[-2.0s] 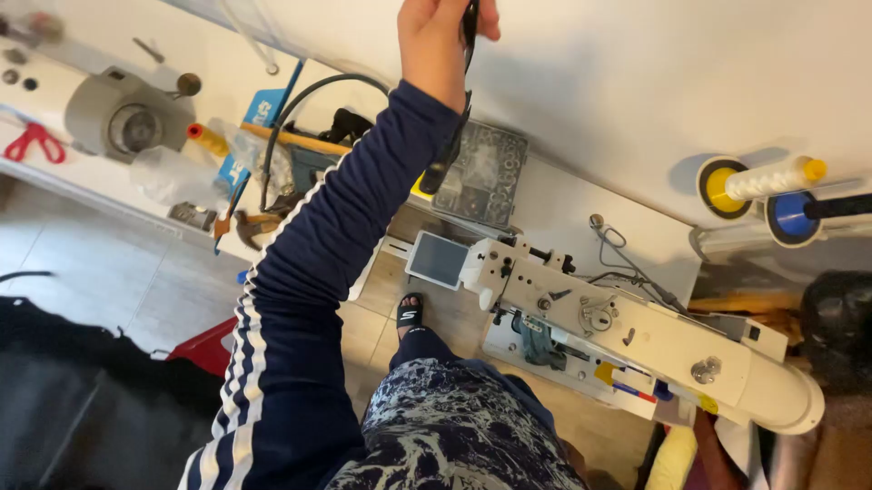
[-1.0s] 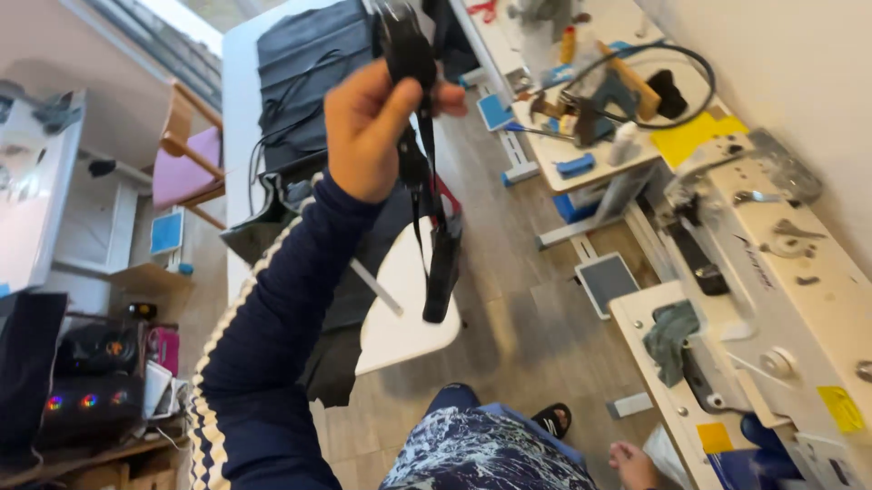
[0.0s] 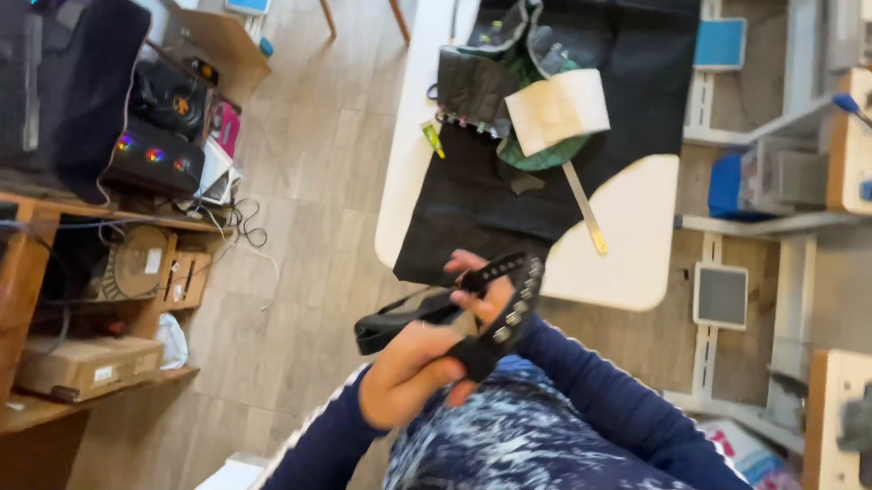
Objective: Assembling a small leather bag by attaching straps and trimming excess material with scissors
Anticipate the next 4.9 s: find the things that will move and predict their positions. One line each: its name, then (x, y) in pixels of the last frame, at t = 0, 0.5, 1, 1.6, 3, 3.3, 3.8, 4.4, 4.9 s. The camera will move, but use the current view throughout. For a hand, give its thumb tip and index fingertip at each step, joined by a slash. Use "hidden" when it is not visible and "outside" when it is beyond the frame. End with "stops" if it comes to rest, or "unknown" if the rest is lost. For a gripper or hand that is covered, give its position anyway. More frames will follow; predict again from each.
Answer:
small black croc-pattern leather bag: (406, 323) (313, 255) (149, 162) (223, 20) outside outside outside outside outside
studded black leather strap: (518, 306) (290, 237) (182, 167) (190, 7) outside outside outside outside outside
left hand: (465, 362)/(466, 392) (207, 317)/(216, 332) (117, 212)/(96, 215) (121, 56)/(114, 56) outside outside outside outside outside
right hand: (450, 300)/(453, 258) (369, 172)/(358, 180) (256, 101)/(256, 116) outside outside outside outside outside outside

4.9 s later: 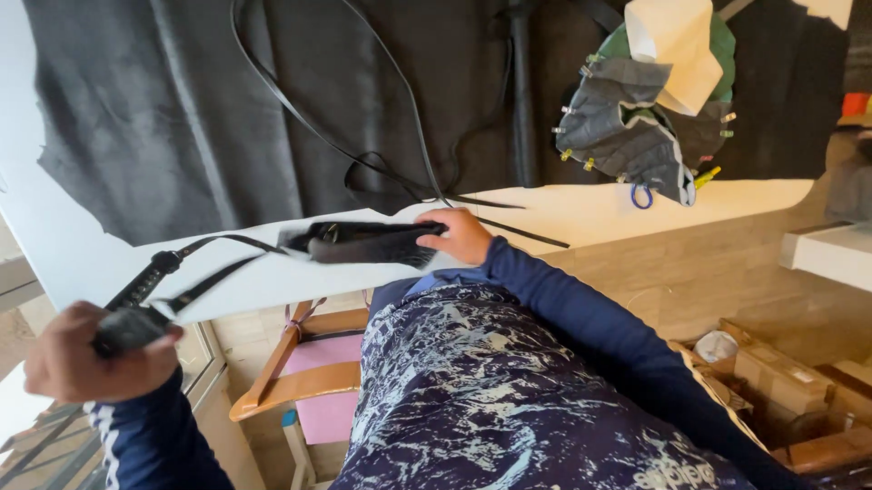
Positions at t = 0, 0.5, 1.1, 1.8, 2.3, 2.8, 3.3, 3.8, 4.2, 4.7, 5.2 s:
small black croc-pattern leather bag: (368, 244) (368, 245) (393, 286) (402, 283) (443, 327) (384, 310) (435, 324) (371, 281) (441, 335) (450, 326) (431, 297)
studded black leather strap: (134, 299) (232, 300) (229, 338) (262, 346) (337, 353) (361, 350) (341, 318) (364, 314) (297, 363) (211, 358) (183, 401)
long thin black leather strip: (403, 82) (405, 120) (410, 93) (425, 104) (413, 113) (396, 121) (392, 121) (398, 121) (404, 89) (367, 76) (373, 78)
short black leather strap piece: (225, 238) (267, 247) (278, 250) (275, 250) (332, 277) (323, 271) (325, 277) (309, 245) (274, 282) (323, 238) (285, 267)
left hand: (186, 327)/(96, 315) (303, 320)/(225, 363) (292, 333)/(210, 374) (345, 356)/(249, 375) (393, 374)/(303, 371) (411, 366)/(321, 371) (379, 326)/(318, 318) (392, 298)/(375, 326) (357, 343)/(323, 362) (266, 395)/(257, 415) (244, 376)/(245, 409)
right hand: (419, 241)/(415, 223) (535, 255)/(545, 242) (523, 230)/(507, 227) (541, 279)/(496, 255) (484, 323)/(478, 310) (449, 328)/(431, 314) (417, 298)/(407, 296) (426, 317)/(399, 291) (436, 222)/(451, 236) (429, 224)/(430, 231) (460, 207)/(465, 220)

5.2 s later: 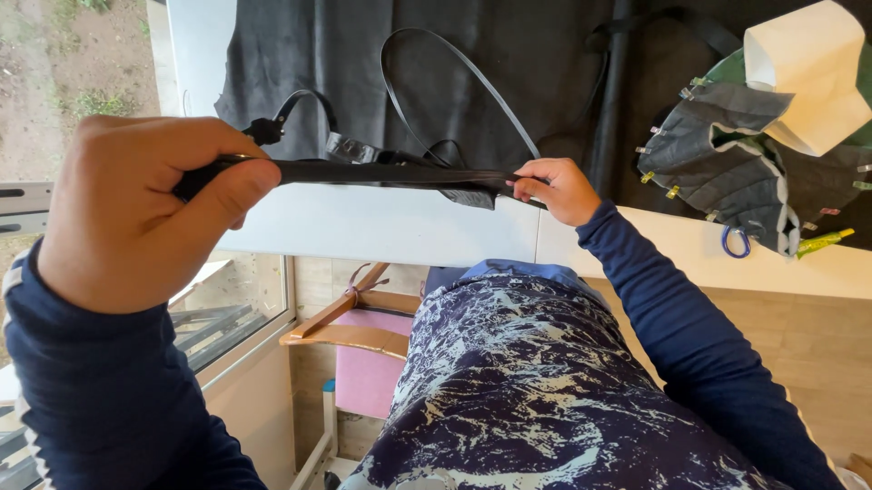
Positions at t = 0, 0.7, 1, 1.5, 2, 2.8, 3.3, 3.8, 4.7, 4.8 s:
small black croc-pattern leather bag: (422, 166) (403, 152) (404, 151) (409, 176) (422, 172) (412, 172) (406, 181) (406, 183) (466, 144) (497, 134)
studded black leather strap: (225, 157) (140, 131) (168, 129) (298, 170) (300, 172) (286, 168) (313, 194) (313, 193) (362, 144) (409, 146)
long thin black leather strip: (463, 57) (464, 34) (440, 108) (507, 53) (587, 96) stops
short black leather strap piece: (313, 93) (299, 60) (290, 50) (325, 119) (329, 122) (340, 121) (317, 128) (316, 131) (364, 81) (387, 97)
left hand: (266, 157)/(263, 193) (192, 110)/(209, 150) (226, 106)/(233, 154) (325, 177)/(307, 168) (337, 187)/(318, 177) (356, 199)/(338, 193) (336, 196)/(328, 181) (342, 196)/(334, 182) (398, 195)/(394, 178) (405, 205)/(398, 180)
right hand: (512, 180)/(516, 196) (623, 156)/(599, 140) (499, 181)/(514, 195) (590, 185)/(596, 195) (595, 234)/(598, 213) (581, 266)/(586, 255) (589, 260)/(590, 247) (595, 262)/(598, 250) (589, 320)/(594, 325) (583, 315)/(590, 315)

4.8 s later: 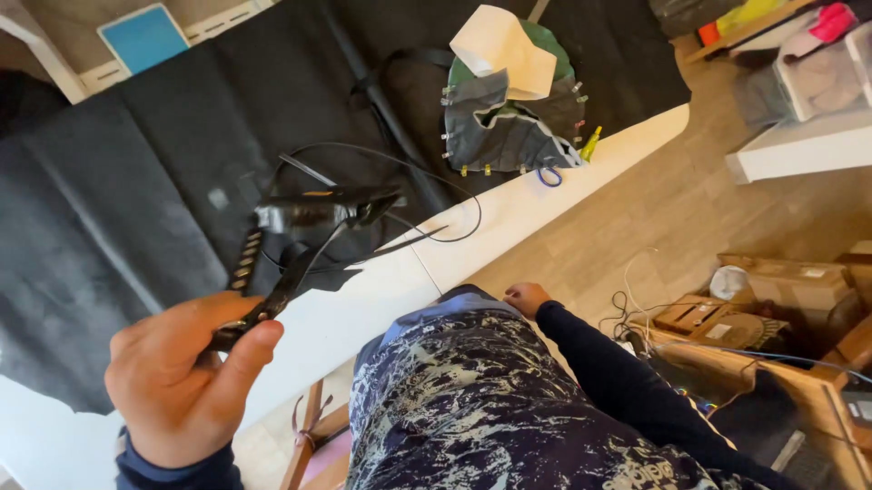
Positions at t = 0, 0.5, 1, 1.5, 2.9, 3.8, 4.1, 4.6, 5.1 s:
small black croc-pattern leather bag: (324, 211) (382, 227) (382, 226) (382, 226) (372, 195) (368, 209) stops
studded black leather strap: (243, 272) (313, 301) (327, 314) (336, 321) (320, 258) (326, 274) (327, 282) (328, 291) (334, 299)
blue-handled scissors: (549, 174) (549, 174) (549, 174) (549, 176) (366, 282) (371, 278) (371, 280) (376, 290) (383, 291)
short black leather strap piece: (198, 242) (295, 242) stops
left hand: (274, 324)/(253, 307) (331, 310)/(323, 329) (353, 336)/(347, 348) (365, 338)/(366, 354) (324, 247)/(291, 203) (335, 263)/(291, 223) (335, 274)/(289, 226) (337, 283)/(286, 232) (345, 286)/(271, 246)
right hand: (502, 297)/(507, 294) (530, 256)/(534, 258) (549, 171)/(551, 162) (553, 186)/(560, 162) (386, 309)/(343, 306) (405, 281)/(381, 308) (400, 287)/(357, 307) (385, 311)/(370, 311) (399, 322)/(364, 305)

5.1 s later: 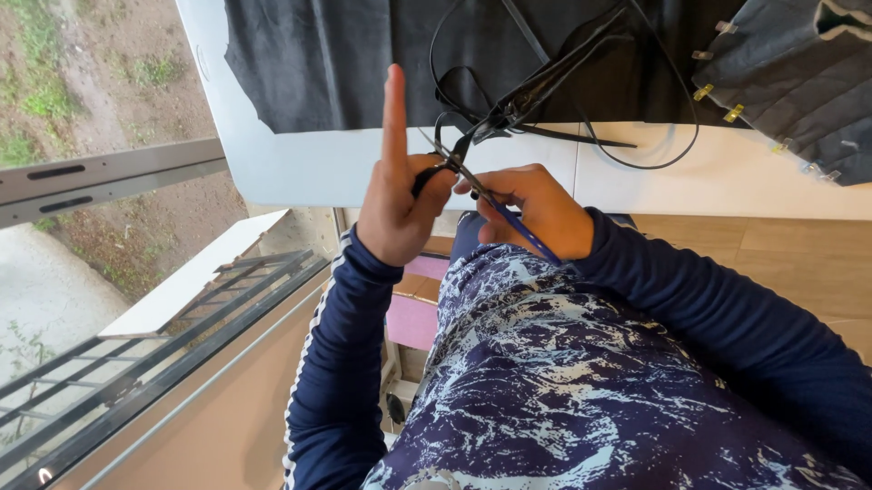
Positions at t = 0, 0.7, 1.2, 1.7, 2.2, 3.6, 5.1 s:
small black croc-pattern leather bag: (552, 78) (542, 83) (534, 87) (498, 55) (498, 55) (498, 55) (471, 28)
studded black leather strap: (425, 177) (425, 188) (423, 195) (386, 188) (412, 177) (410, 222) (335, 116)
blue-handled scissors: (486, 195) (485, 198) (475, 205) (524, 177) (531, 155) (549, 181) (587, 199)
short black leather strap piece: (456, 68) (456, 68) (456, 68) (456, 68) (456, 68) (456, 68) (418, 127)
tiny black leather offcut: hidden hidden hidden (403, 182) (487, 182) (509, 223) (526, 181)
left hand: (445, 169)/(392, 80) (449, 177)/(382, 96) (434, 192)/(378, 111) (399, 183)/(336, 111) (475, 205)/(436, 117) (495, 241)/(471, 157) (459, 47)/(439, 63)
right hand: (475, 240)/(460, 196) (471, 233)/(474, 219) (463, 236)/(468, 225) (509, 207)/(504, 186) (480, 187)/(494, 139) (511, 226)/(515, 174) (567, 210)/(573, 193)

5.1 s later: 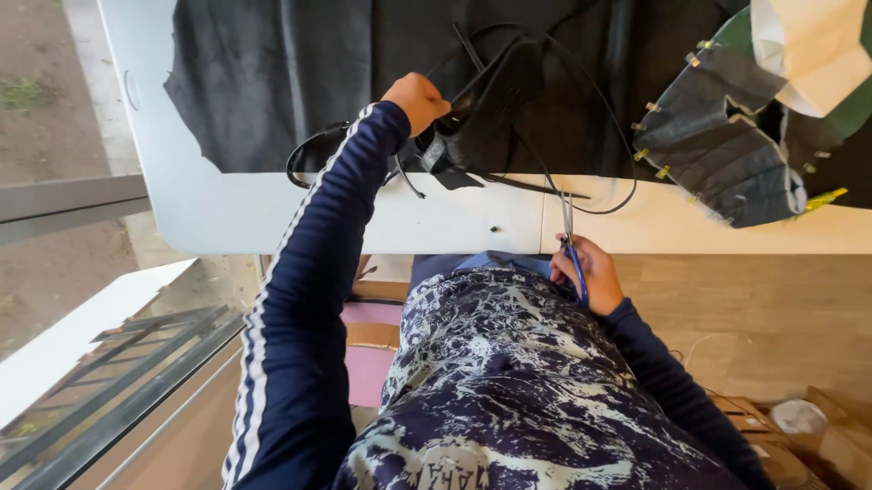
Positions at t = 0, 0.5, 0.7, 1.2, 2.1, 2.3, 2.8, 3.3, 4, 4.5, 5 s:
small black croc-pattern leather bag: (477, 93) (474, 137) (470, 140) (542, 152) (635, 146) (633, 151) (624, 147) (612, 150) (537, 158) (498, 113) (502, 122)
blue-handled scissors: (570, 245) (540, 225) (540, 230) (567, 232) (566, 214) (580, 211) (566, 216) (556, 220) (615, 192) (649, 243) (655, 267)
short black leather strap piece: (406, 177) (424, 187) (431, 191) (453, 202) (499, 146) (493, 125) (490, 126) (486, 129) (434, 133) (284, 107) (284, 107)
left hand: (448, 107)/(429, 119) (418, 156)/(413, 151) (406, 170)/(402, 161) (470, 156)/(475, 143) (531, 167)/(539, 157) (537, 176)/(543, 165) (532, 184)/(535, 172) (530, 192)/(532, 176) (460, 142)/(460, 136) (407, 138)/(400, 110) (441, 131)/(446, 131)
right hand: (554, 256)/(554, 240) (535, 248)/(528, 222) (537, 253)/(528, 227) (559, 241)/(553, 272) (559, 225)/(555, 256) (577, 220)/(559, 252) (564, 229)/(551, 253) (551, 244)/(535, 247) (624, 206)/(579, 193) (651, 243)/(625, 236) (655, 268)/(630, 261)

